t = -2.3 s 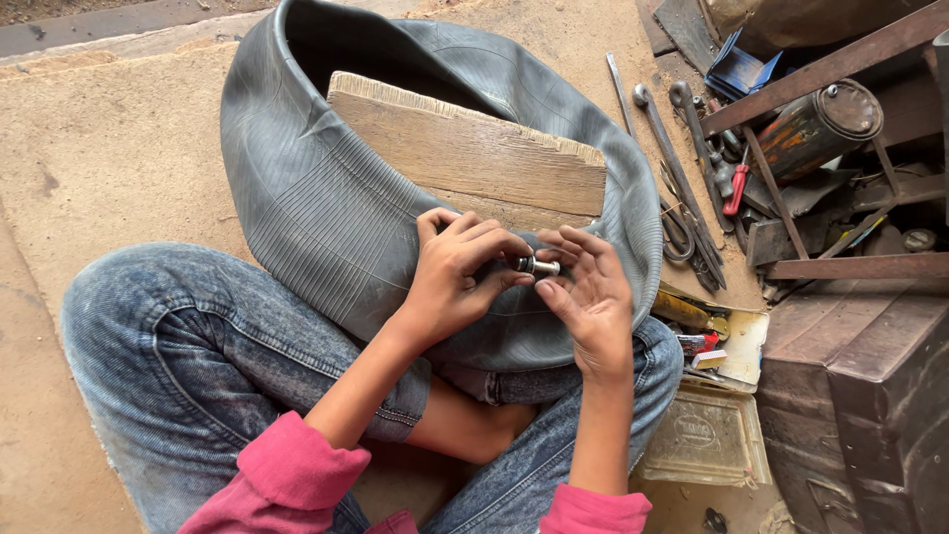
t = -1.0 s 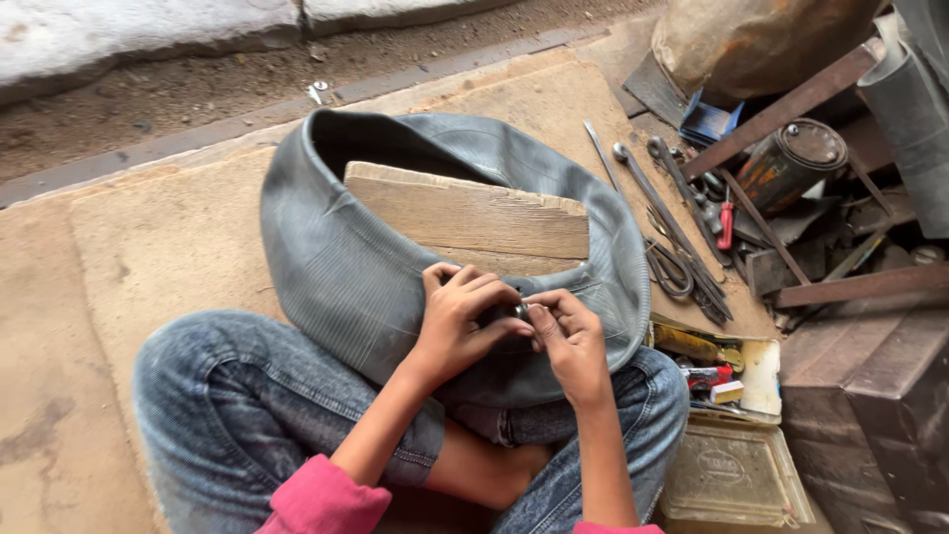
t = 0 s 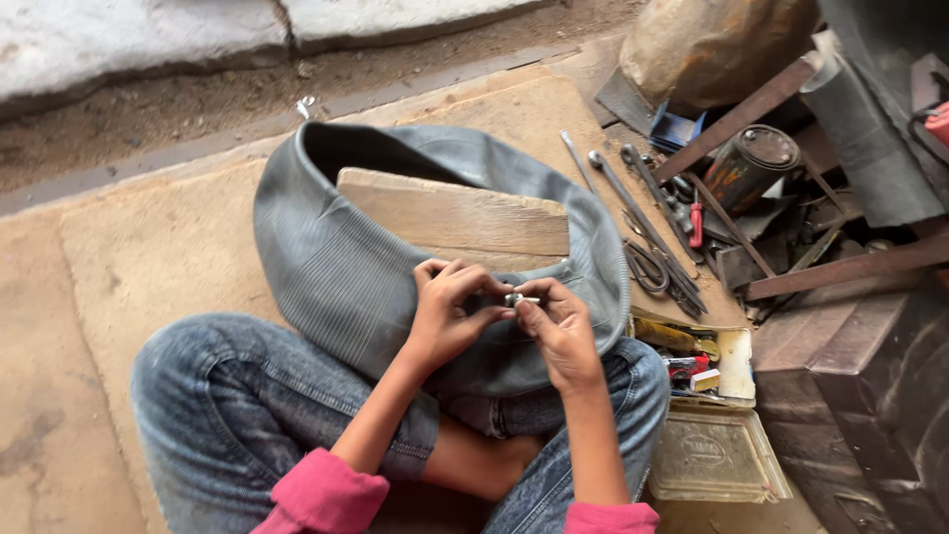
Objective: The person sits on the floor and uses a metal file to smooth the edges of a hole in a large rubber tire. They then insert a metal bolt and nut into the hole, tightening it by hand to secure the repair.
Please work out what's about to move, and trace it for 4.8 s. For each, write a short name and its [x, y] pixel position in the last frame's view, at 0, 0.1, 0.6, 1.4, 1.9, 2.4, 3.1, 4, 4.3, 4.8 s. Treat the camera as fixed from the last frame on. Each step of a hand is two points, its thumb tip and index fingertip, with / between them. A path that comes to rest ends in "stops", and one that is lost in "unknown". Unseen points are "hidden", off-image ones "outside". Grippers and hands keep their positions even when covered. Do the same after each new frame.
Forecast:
grey rubber inner tube: [378, 289] [380, 289] [381, 293] [377, 284] [374, 282] [412, 296] stops
metal valve bolt with rubber seal: [519, 300] [522, 299] [523, 299] [507, 286] [509, 288] [525, 357] [531, 391] [546, 403] [554, 413] [544, 417]
left hand: [511, 314]/[500, 296] [512, 313]/[499, 297] [514, 315]/[506, 294] [500, 299]/[497, 279] [495, 299]/[486, 287] [504, 393]/[505, 344] [515, 406]/[512, 380] [532, 394]/[516, 412] [537, 400]/[520, 427] [533, 401]/[527, 444]
right hand: [519, 302]/[518, 290] [522, 309]/[521, 292] [536, 311]/[538, 291] [511, 288]/[506, 276] [508, 294]/[505, 279] [519, 379]/[521, 350] [532, 413]/[532, 383] [536, 426]/[536, 393] [542, 435]/[547, 400] [541, 433]/[546, 415]

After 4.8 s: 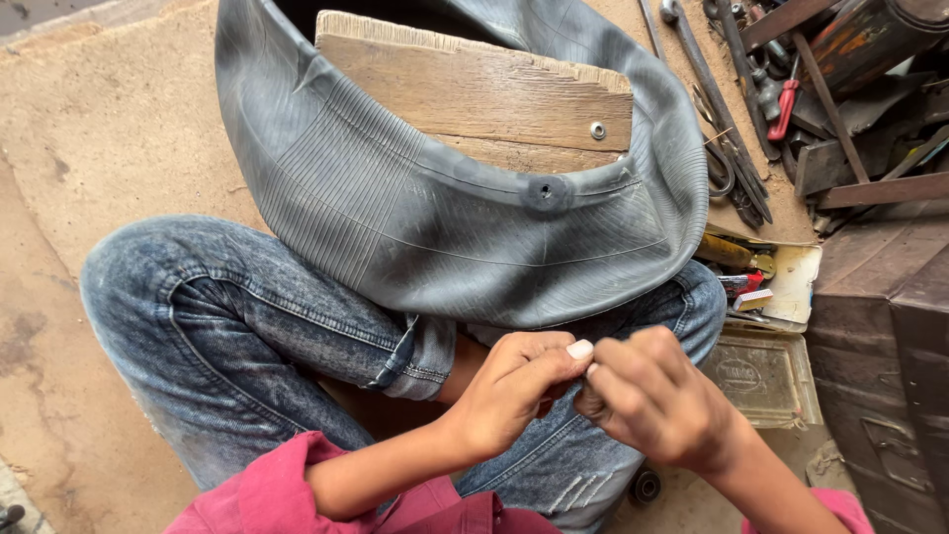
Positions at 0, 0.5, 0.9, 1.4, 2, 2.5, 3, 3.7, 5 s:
metal valve bolt with rubber seal: [589, 365] [585, 361] [600, 348] [599, 348] [593, 349] [601, 352] [588, 357] [605, 366] [587, 376]
left hand: [577, 347]/[566, 393] [575, 352]/[555, 348] [590, 361]/[583, 344] [586, 370]/[600, 346] [592, 372]/[588, 347] [592, 374]/[591, 345] [593, 376]/[590, 349] [587, 390]/[587, 367] [591, 403]/[578, 340]
right hand: [582, 379]/[595, 368] [595, 376]/[579, 382] [605, 361]/[609, 342] [619, 345]/[620, 355] [611, 347]/[618, 343] [624, 354]/[625, 348] [605, 353]/[610, 354] [605, 369]/[602, 340] [590, 405]/[602, 367]

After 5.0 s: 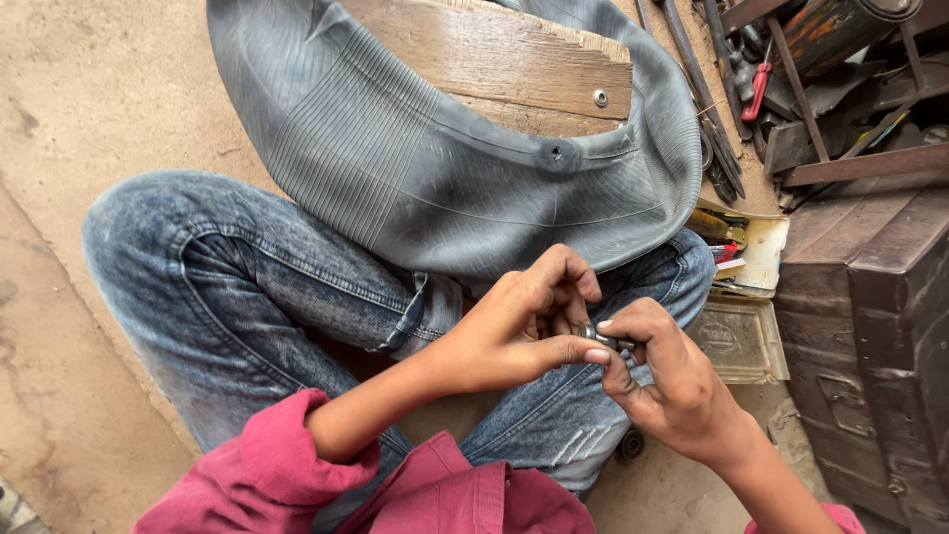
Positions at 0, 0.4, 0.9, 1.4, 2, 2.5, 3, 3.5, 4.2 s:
grey rubber inner tube: [437, 172] [437, 172] [437, 172] [437, 172] [437, 172] [437, 172] [437, 172] [419, 168] [413, 167]
metal valve bolt with rubber seal: [596, 335] [588, 324] [546, 237] [531, 216] [527, 205] [531, 202] [548, 218] [594, 324] [637, 83]
small metal nut: hidden hidden hidden hidden [545, 44] [606, 97] [577, 106] stops
left hand: [604, 359]/[589, 301] [595, 340]/[579, 291] [549, 243]/[541, 230] [530, 225]/[523, 208] [518, 214]/[524, 192] [525, 218]/[531, 198] [533, 227]/[544, 209] [573, 166]/[544, 122] [545, 175]/[524, 143]
right hand: [595, 365]/[610, 328] [593, 333]/[609, 318] [671, 137]/[659, 118] [601, 120]/[603, 108] [610, 112]/[618, 99] [584, 99]/[588, 85] [551, 233]/[556, 209] [618, 314]/[610, 320] [634, 77]/[646, 63]

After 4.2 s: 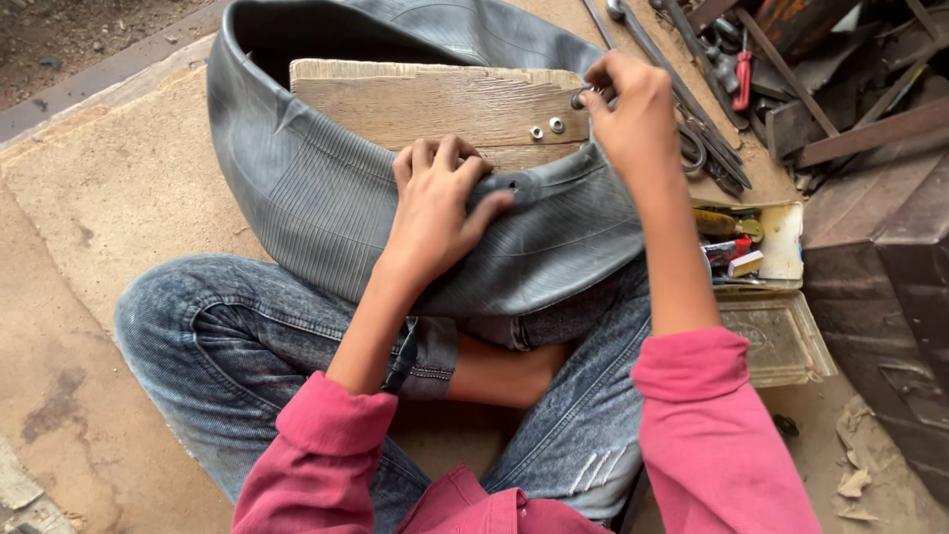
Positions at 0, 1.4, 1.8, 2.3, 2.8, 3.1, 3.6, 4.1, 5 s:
grey rubber inner tube: [389, 211] [377, 217] [379, 221] [378, 223] [381, 223] [379, 224] [375, 224] stops
metal valve bolt with rubber seal: [587, 98] [521, 177] [505, 183] [503, 187] [529, 192] [528, 199] [517, 192] [501, 191] hidden
left hand: [505, 199]/[484, 173] [505, 209]/[476, 170] [501, 209]/[470, 167] [498, 208]/[465, 165] [500, 209]/[464, 171] [496, 211]/[465, 175] [498, 206]/[462, 170] [497, 201]/[460, 172] [492, 209]/[472, 188]
right hand: [583, 94]/[592, 78] [543, 183]/[544, 166] [520, 192]/[514, 176] [520, 196]/[513, 181] [541, 195]/[543, 180] [537, 202]/[530, 187] [533, 202]/[523, 180] [523, 199]/[504, 187] [508, 206]/[519, 204]

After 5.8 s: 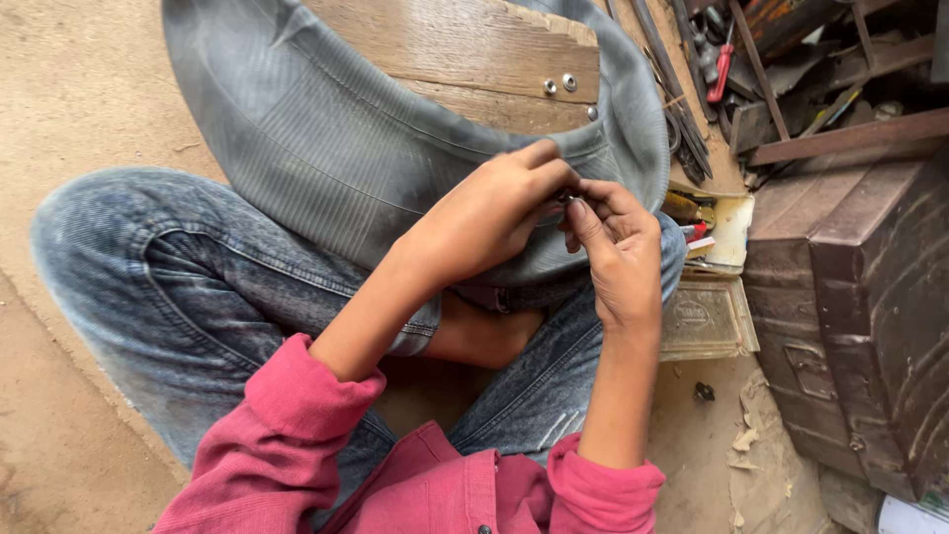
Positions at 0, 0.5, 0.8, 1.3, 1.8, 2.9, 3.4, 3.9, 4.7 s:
grey rubber inner tube: [423, 178] [423, 178] [423, 178] [423, 178] [405, 168] [386, 166] stops
metal valve bolt with rubber seal: [572, 197] [590, 204] [600, 205] [592, 212] [599, 191] [547, 163] [554, 168] [547, 171] [532, 178]
left hand: [557, 208]/[570, 180] [563, 215]/[569, 192] [575, 217]/[582, 188] [582, 232]/[594, 203] [522, 170]/[517, 108] [515, 159]/[508, 137] [521, 177]/[504, 144] [532, 171]/[500, 147] [511, 178]/[508, 168]
right hand: [573, 206]/[572, 187] [587, 215]/[588, 188] [616, 210]/[617, 196] [620, 209]/[605, 237] [619, 191]/[598, 209] [542, 162]/[559, 163] [562, 171]/[563, 158] [544, 179]/[551, 174] [528, 177]/[546, 180]

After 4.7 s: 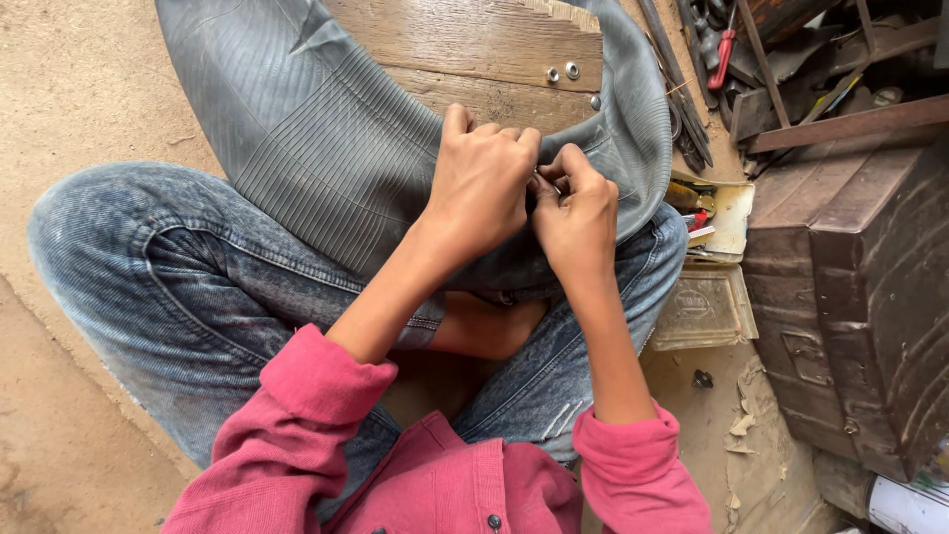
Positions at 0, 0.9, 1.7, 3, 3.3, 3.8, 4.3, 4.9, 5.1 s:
grey rubber inner tube: [400, 171] [410, 176] [435, 177] [402, 165] [407, 164] [440, 168] stops
metal valve bolt with rubber seal: [540, 177] [566, 177] [587, 162] hidden hidden [585, 270] [554, 235] [517, 231] [513, 220]
red and white glue tube: [695, 221] [695, 221] [695, 221] [695, 221] [695, 221] [695, 221] [695, 221] [668, 243] [661, 249]
left hand: [518, 177]/[516, 167] [538, 182]/[514, 158] [536, 166]/[541, 128] [529, 157]/[531, 147] [516, 167]/[535, 145] [575, 275]/[585, 253] [544, 242]/[546, 224] [507, 235]/[514, 215] [504, 227]/[509, 210]
right hand: [535, 176]/[553, 179] [569, 187]/[569, 171] [590, 171]/[592, 156] [556, 156]/[573, 160] [561, 166]/[567, 178] [580, 277]/[597, 248] [728, 314]/[722, 308] [646, 248]/[659, 228] [633, 259]/[648, 241]

